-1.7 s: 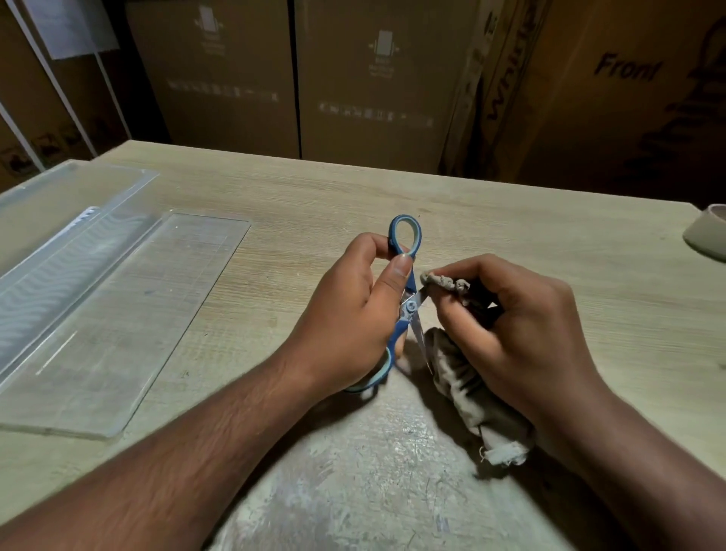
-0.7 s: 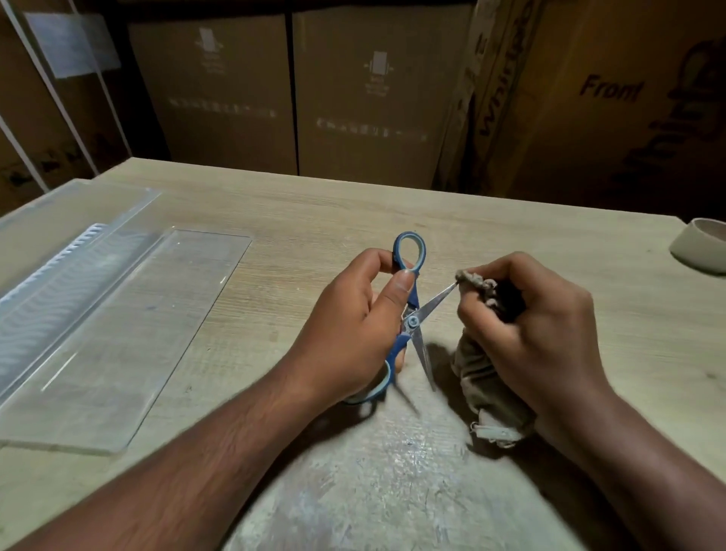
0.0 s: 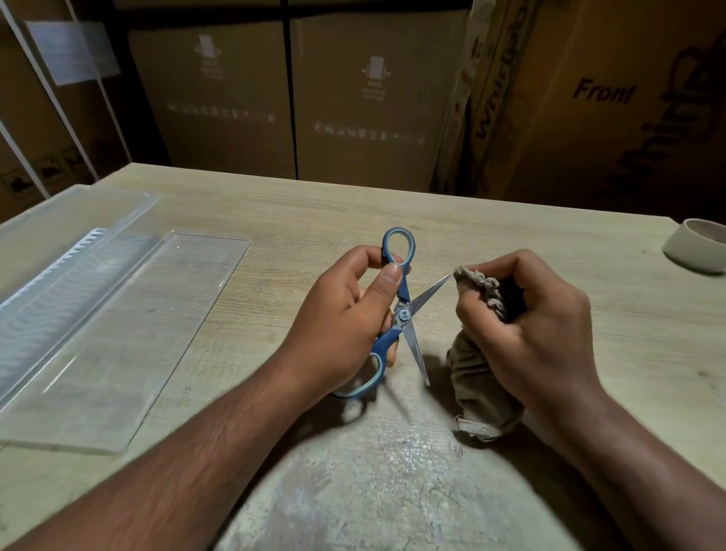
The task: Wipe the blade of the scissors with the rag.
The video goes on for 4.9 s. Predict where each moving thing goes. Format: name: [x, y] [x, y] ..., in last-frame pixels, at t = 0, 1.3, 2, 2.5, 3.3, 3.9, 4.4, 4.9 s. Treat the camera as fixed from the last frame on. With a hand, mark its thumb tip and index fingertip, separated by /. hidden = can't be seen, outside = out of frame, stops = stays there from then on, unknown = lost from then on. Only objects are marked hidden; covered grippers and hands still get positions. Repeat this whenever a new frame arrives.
blue-handled scissors: [404, 315] [393, 304] [398, 315] [411, 291] [394, 314] [397, 318] [400, 315] [403, 304]
crumpled grey-beige rag: [476, 369] [483, 360] [455, 385] [424, 334] [428, 333] [453, 392] [444, 391] [430, 331]
left hand: [392, 266]/[402, 274] [383, 259]/[395, 261] [387, 266]/[398, 275] [396, 274]/[413, 290] [371, 281]/[387, 282] [380, 258]/[396, 290] [397, 259]/[421, 285] [391, 259]/[415, 279]
right hand: [460, 293]/[468, 284] [469, 286]/[478, 281] [426, 315]/[424, 303] [400, 337]/[407, 321] [408, 335]/[407, 321] [420, 321]/[423, 315] [415, 321]/[412, 303] [414, 324]/[413, 306]

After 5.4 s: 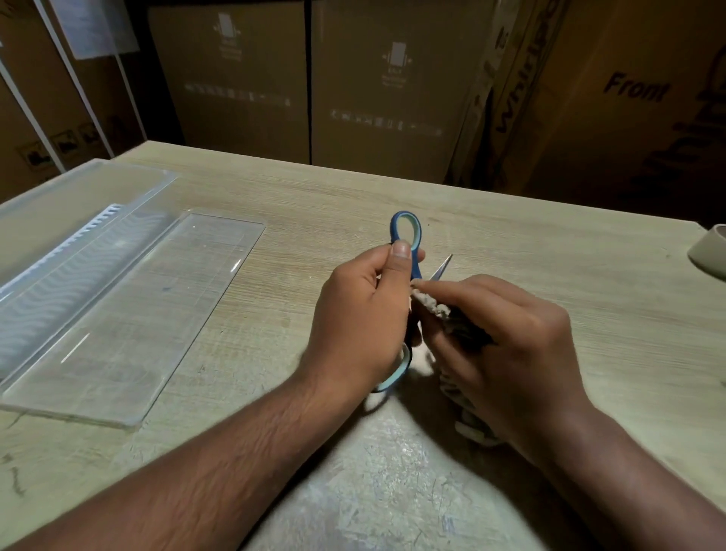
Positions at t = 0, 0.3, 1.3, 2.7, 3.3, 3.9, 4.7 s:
blue-handled scissors: [414, 284] [417, 288] [422, 287] [429, 271] [409, 229] [392, 227] [352, 241]
crumpled grey-beige rag: [453, 386] [448, 386] [450, 385] [500, 330] [485, 328] [465, 343] [426, 332]
left hand: [397, 242]/[425, 254] [404, 243]/[422, 273] [407, 254]/[432, 277] [396, 248]/[449, 290] [383, 228]/[376, 224] [337, 201]/[368, 235] [312, 203]/[365, 225]
right hand: [432, 312]/[425, 285] [430, 314]/[426, 290] [441, 314]/[436, 303] [502, 259]/[519, 256] [478, 263]/[501, 269] [450, 285]/[477, 292] [384, 325]/[412, 324]

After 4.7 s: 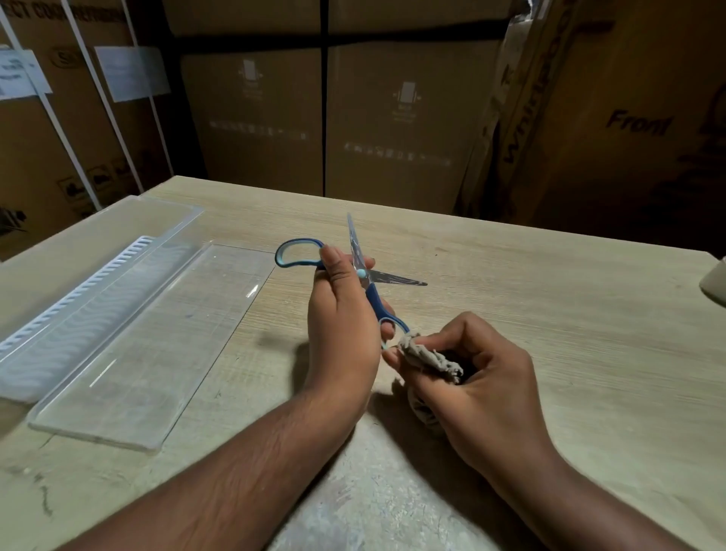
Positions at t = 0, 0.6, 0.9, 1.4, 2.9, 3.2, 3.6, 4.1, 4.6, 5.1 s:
blue-handled scissors: [362, 275] [420, 320] [433, 325] [428, 329] [421, 334] [419, 324] [426, 326] [426, 330] [436, 337] [434, 340]
crumpled grey-beige rag: [431, 364] [496, 364] [475, 387] [450, 383] [440, 345] [463, 377] [459, 386] [453, 392] stops
left hand: [325, 241]/[374, 259] [418, 282]/[443, 287] [430, 290]/[449, 274] [437, 288]/[461, 297] [420, 298]/[446, 313] [416, 284]/[435, 301] [420, 292]/[446, 305] [421, 297]/[440, 315] [426, 307]/[448, 300] [425, 308]/[445, 303]
right hand: [391, 356]/[418, 355] [494, 293]/[501, 298] [459, 323]/[452, 305] [447, 337]/[442, 318] [450, 362]/[429, 331] [458, 333]/[455, 328] [448, 329]/[444, 312] [446, 338]/[448, 327] [452, 336]/[465, 336] [451, 340]/[461, 340]

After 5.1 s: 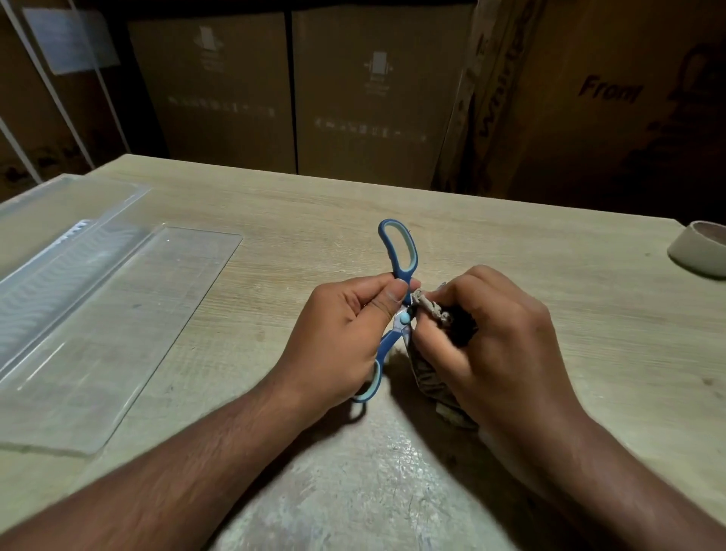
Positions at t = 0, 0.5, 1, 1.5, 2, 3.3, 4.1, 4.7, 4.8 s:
blue-handled scissors: [404, 318] [397, 302] [406, 312] [399, 310] [408, 320] [402, 306] [401, 306] [392, 284] [395, 287]
crumpled grey-beige rag: [428, 373] [459, 357] [439, 381] [436, 389] [444, 388] [443, 409] [440, 408] [479, 344] [492, 343]
left hand: [394, 285]/[415, 278] [390, 270]/[407, 274] [398, 279]/[417, 268] [395, 277]/[416, 268] [417, 288]/[423, 269] [400, 279]/[417, 256] [396, 277]/[412, 258] [381, 251]/[397, 246] [386, 249]/[401, 251]
right hand: [421, 318]/[432, 316] [455, 285]/[458, 286] [425, 311]/[433, 312] [415, 316]/[425, 320] [424, 309]/[438, 314] [427, 309]/[428, 307] [418, 311]/[423, 316] [497, 250]/[498, 255] [490, 251]/[508, 247]

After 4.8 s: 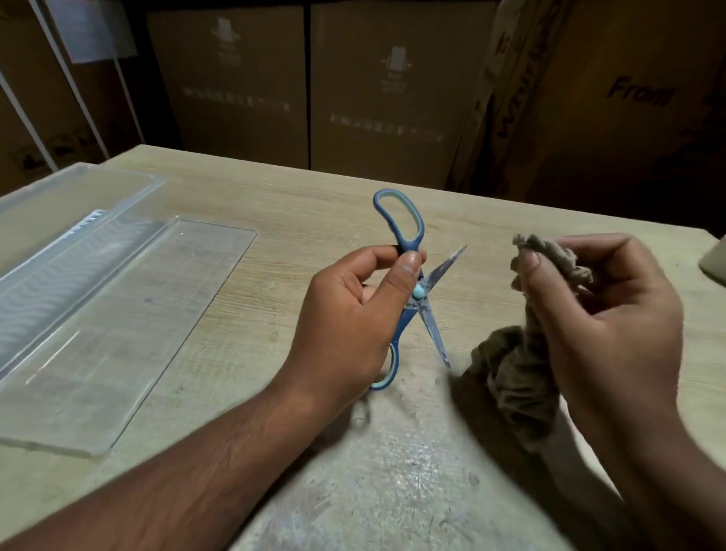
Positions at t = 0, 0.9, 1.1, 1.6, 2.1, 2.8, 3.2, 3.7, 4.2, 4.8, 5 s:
blue-handled scissors: [419, 292] [427, 318] [433, 321] [425, 320] [432, 323] [431, 322] [429, 319] [435, 318] [437, 325] [432, 315] [425, 305]
crumpled grey-beige rag: [524, 358] [466, 408] [470, 408] [470, 411] [490, 405] [498, 400] [497, 397] [489, 402] [509, 401] [514, 388] [524, 368]
left hand: [411, 252]/[426, 254] [423, 281]/[422, 308] [429, 288]/[423, 315] [424, 285]/[420, 314] [427, 289]/[420, 316] [431, 285]/[424, 309] [428, 280]/[427, 306] [436, 282]/[441, 293] [437, 280]/[441, 294] [436, 273]/[432, 297] [423, 267]/[428, 293]
right hand: [525, 259]/[547, 255] [441, 320]/[450, 324] [447, 309]/[455, 320] [437, 327]/[448, 336] [450, 316]/[459, 323] [461, 311]/[468, 318] [462, 303]/[472, 311] [460, 313]/[465, 313] [481, 301]/[488, 305] [493, 281]/[495, 287] [525, 277]/[519, 271]

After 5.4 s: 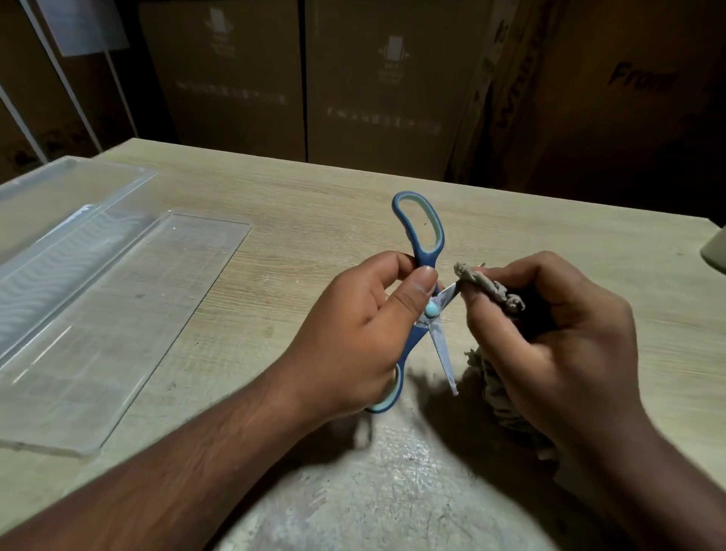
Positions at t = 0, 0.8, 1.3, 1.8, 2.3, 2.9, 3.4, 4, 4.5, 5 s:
blue-handled scissors: [431, 309] [426, 309] [417, 312] [418, 308] [426, 302] [423, 312] [421, 303] [420, 311] [416, 305] [414, 314]
crumpled grey-beige rag: [497, 389] [499, 390] [457, 331] [463, 319] [484, 383] [477, 311] [500, 378] [474, 310] [505, 295] [474, 316]
left hand: [423, 270]/[431, 298] [422, 267]/[428, 300] [412, 268]/[417, 302] [407, 266]/[410, 289] [418, 268]/[428, 296] [421, 271]/[427, 303] [412, 267]/[416, 300] [421, 266]/[422, 303] [411, 265]/[417, 298] [411, 274]/[416, 303]
right hand: [465, 291]/[476, 293] [468, 304]/[461, 286] [444, 323]/[435, 296] [437, 327]/[425, 308] [459, 293]/[458, 277] [446, 308]/[447, 305] [471, 285]/[476, 266] [457, 311]/[446, 295] [477, 290]/[472, 278] [452, 310]/[440, 293]

